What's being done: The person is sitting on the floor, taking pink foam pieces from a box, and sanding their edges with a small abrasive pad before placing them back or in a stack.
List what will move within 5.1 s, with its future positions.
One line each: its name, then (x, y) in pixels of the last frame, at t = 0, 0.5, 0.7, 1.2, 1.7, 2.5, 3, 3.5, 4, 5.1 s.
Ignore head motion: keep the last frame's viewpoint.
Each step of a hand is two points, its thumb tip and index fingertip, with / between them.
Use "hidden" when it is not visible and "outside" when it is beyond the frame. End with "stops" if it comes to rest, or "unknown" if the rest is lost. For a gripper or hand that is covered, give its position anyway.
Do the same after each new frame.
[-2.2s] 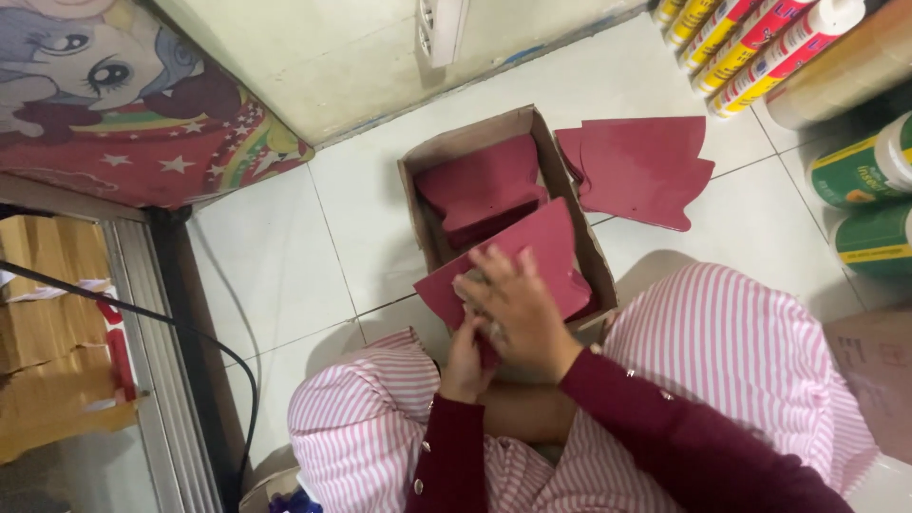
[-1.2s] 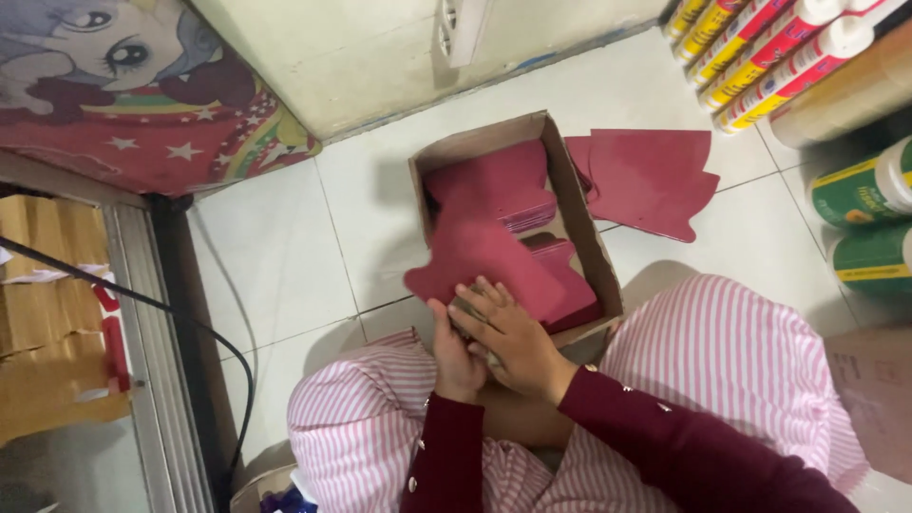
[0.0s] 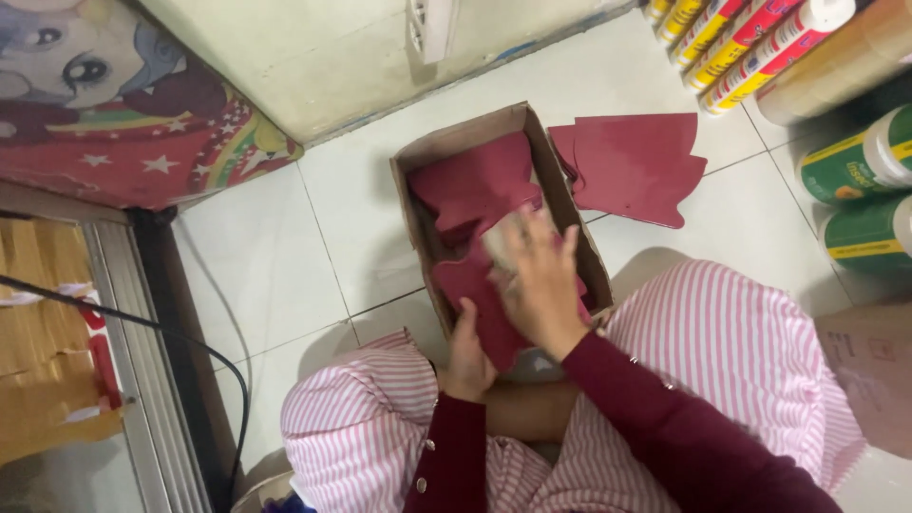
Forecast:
crumpled grey-beige wiping pad: (503, 242) (545, 226) (520, 254) (554, 263) (519, 304) (512, 232) (461, 294) (540, 220) (483, 274) (707, 156)
dark pink shaped sheet: (496, 292) (508, 288) (465, 279) (497, 284) (506, 264) (513, 315) (552, 275) (512, 295) (487, 251) (490, 186)
left hand: (464, 290)/(500, 281) (450, 303)/(466, 288) (421, 289)/(430, 274) (457, 284)/(469, 282) (423, 297)/(427, 245) (483, 303)/(465, 257) (436, 298)/(478, 273) (439, 296)/(455, 260) (404, 285)/(442, 261) (462, 234)/(478, 221)
right hand: (488, 275)/(501, 219) (533, 221)/(538, 227) (507, 254)/(520, 262) (528, 254)/(534, 253) (519, 334)/(495, 304) (506, 253)/(511, 204) (449, 327)/(438, 279) (535, 243)/(536, 197) (491, 288)/(481, 245) (758, 133)/(700, 143)

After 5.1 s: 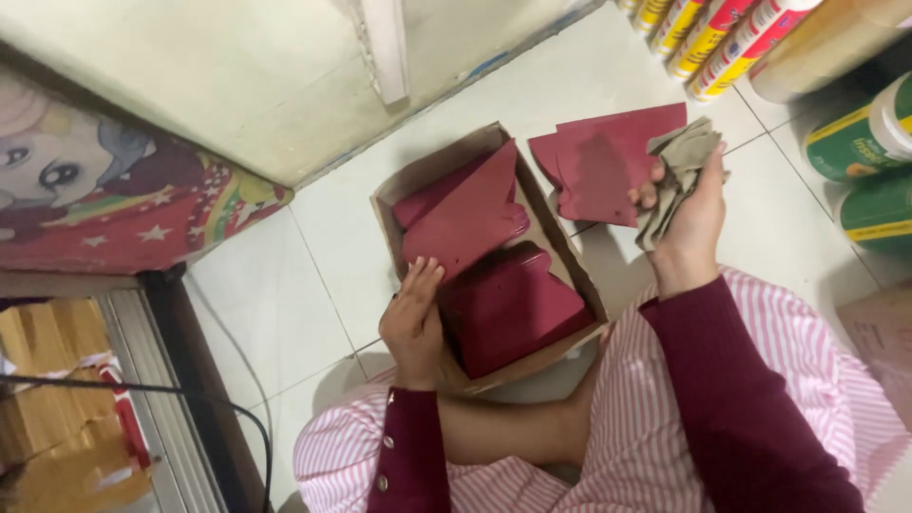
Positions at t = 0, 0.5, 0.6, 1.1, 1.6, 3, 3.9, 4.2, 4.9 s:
crumpled grey-beige wiping pad: (675, 174) (588, 208) (586, 206) (592, 216) (478, 427) (463, 331) (454, 300) (519, 225) (499, 279)
dark pink shaped sheet: (465, 221) (457, 208) stops
dark pink shaped sheet: (616, 182) (626, 176) (626, 175) (619, 182) (468, 305) (507, 284) (472, 292) (493, 323) (434, 295)
left hand: (431, 286)/(444, 272) (449, 275)/(446, 240) (457, 276)/(446, 243) (455, 320)/(444, 288) (452, 333)/(465, 328) (447, 333)/(494, 312) (460, 327)/(487, 303) (473, 331)/(494, 320) (411, 330)/(430, 303)
right hand: (725, 146)/(667, 160) (595, 238)/(594, 196) (597, 232)/(590, 197) (604, 235)/(597, 205) (471, 448)/(452, 401) (473, 347)/(452, 302) (465, 326)/(443, 286) (519, 246)/(509, 209) (488, 312)/(482, 277)

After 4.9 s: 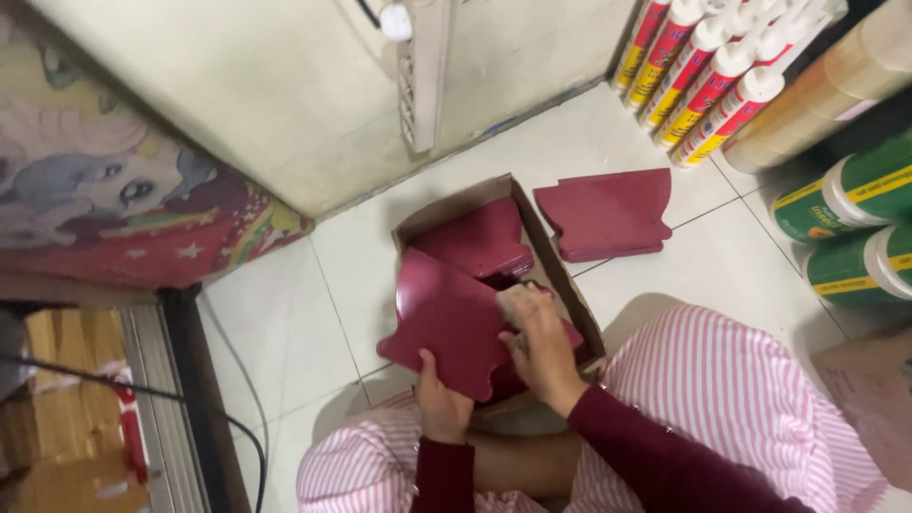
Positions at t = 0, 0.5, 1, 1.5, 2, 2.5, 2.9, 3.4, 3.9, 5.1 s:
crumpled grey-beige wiping pad: (513, 306) (529, 283) (503, 305) (508, 384) (507, 298) (474, 347) (490, 309) (549, 268) hidden (591, 250)
dark pink shaped sheet: (449, 321) (508, 346) (477, 329) (479, 337) (497, 331) (537, 321) (555, 314) (515, 333) (526, 360) (528, 339)
left hand: (427, 350)/(444, 328) (466, 353)/(496, 341) (438, 349)/(451, 326) (402, 341)/(429, 305) (449, 338)/(452, 313) (460, 339)/(495, 318) (463, 336)/(501, 315) (454, 344)/(496, 318) (464, 344)/(459, 325) (517, 352)/(513, 306)
right hand: (501, 336)/(499, 303) (529, 298)/(521, 260) (507, 324)/(501, 287) (516, 395)/(490, 381) (500, 320)/(494, 285) (459, 376)/(451, 326) (481, 329)/(476, 292) (538, 273)/(535, 244) (485, 345)/(484, 361) (595, 265)/(589, 243)

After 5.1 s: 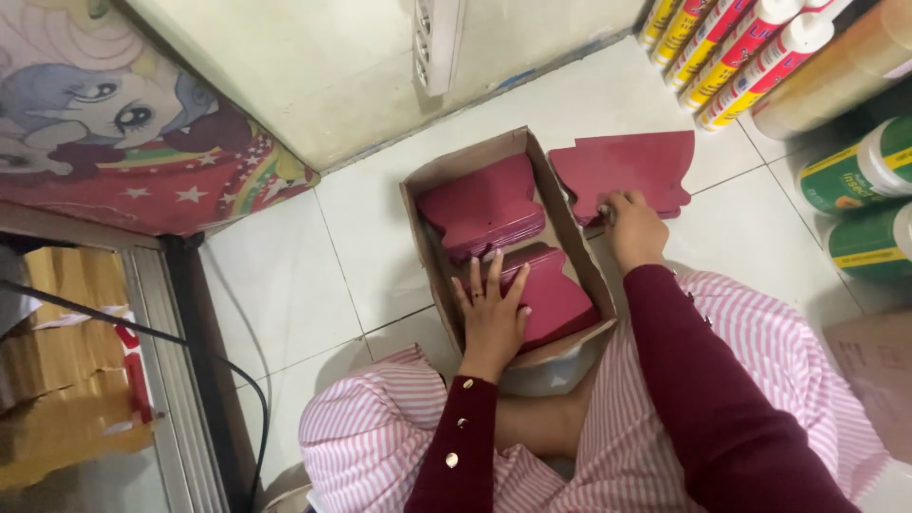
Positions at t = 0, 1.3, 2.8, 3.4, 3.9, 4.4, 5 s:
crumpled grey-beige wiping pad: (607, 214) (558, 249) (518, 247) (554, 286) (514, 301) (547, 233) (478, 292)
dark pink shaped sheet: (633, 171) (505, 275) (511, 311) (470, 280) (480, 293) (512, 299) (529, 272)
left hand: (527, 313)/(525, 266) (471, 309)/(495, 294) (474, 289)/(495, 283) (407, 289)/(425, 272) (425, 294)/(415, 269) (445, 297)/(478, 268) (455, 296)/(484, 273)
right hand: (611, 230)/(605, 206) (552, 257)/(559, 212) (518, 259)/(511, 220) (522, 298)/(525, 293) (531, 326)/(498, 277) (544, 246)/(541, 212) (505, 307)/(504, 255)

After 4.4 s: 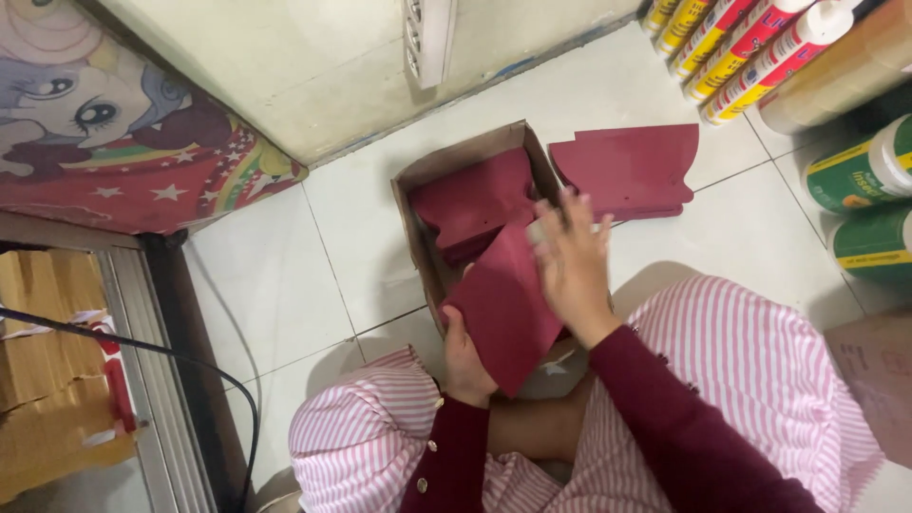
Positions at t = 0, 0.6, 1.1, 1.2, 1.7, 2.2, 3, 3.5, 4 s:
crumpled grey-beige wiping pad: (543, 234) (470, 299) (514, 237) (490, 266) (473, 298) (537, 239) (690, 201) (627, 172) (588, 225)
dark pink shaped sheet: (506, 302) (523, 275) (508, 311) (519, 302) (528, 287) (494, 311) (501, 200) (478, 177) (469, 170)
left hand: (436, 300)/(471, 269) (446, 301)/(477, 274) (452, 307)/(476, 271) (443, 312)/(469, 277) (435, 307)/(471, 278) (420, 316)/(432, 283) (463, 263)/(492, 250) (485, 242)/(475, 201) (443, 223)/(442, 199)
right hand: (539, 248)/(537, 212) (498, 316)/(498, 259) (508, 259)/(509, 218) (490, 292)/(486, 256) (470, 311)/(456, 271) (532, 242)/(525, 209) (738, 170)/(704, 175) (592, 181)/(620, 160) (597, 241)/(599, 212)

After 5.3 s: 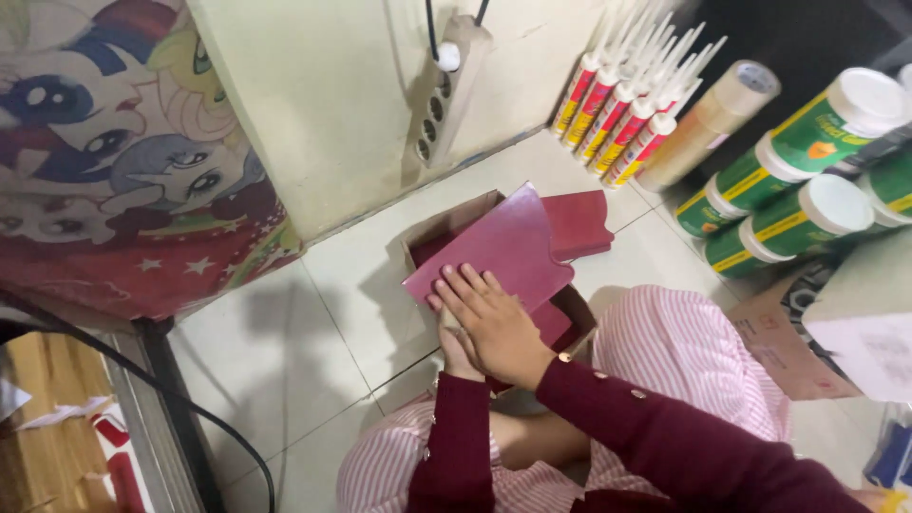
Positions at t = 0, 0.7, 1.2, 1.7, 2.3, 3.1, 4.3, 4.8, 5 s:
crumpled grey-beige wiping pad: hidden (452, 307) (461, 250) (452, 245) (464, 288) (507, 388) (524, 200) (619, 262) (615, 289)
dark pink shaped sheet: (502, 256) (519, 267) (547, 290) (494, 275) (472, 256) (512, 265) (520, 252) (535, 242) (544, 311)
left hand: (451, 291)/(484, 268) (445, 312)/(495, 285) (453, 303)/(500, 281) (422, 300)/(464, 263) (396, 305)/(445, 264) (468, 287)/(497, 279) (494, 300)/(494, 274) (505, 307)/(524, 280) (535, 347)/(550, 328)
right hand: (452, 318)/(437, 281) (440, 324)/(423, 278) (443, 269)/(455, 258) (469, 246)/(447, 209) (485, 289)/(469, 251) (496, 383)/(486, 355) (531, 209)/(513, 187) (635, 200)/(588, 225) (576, 270)/(575, 274)

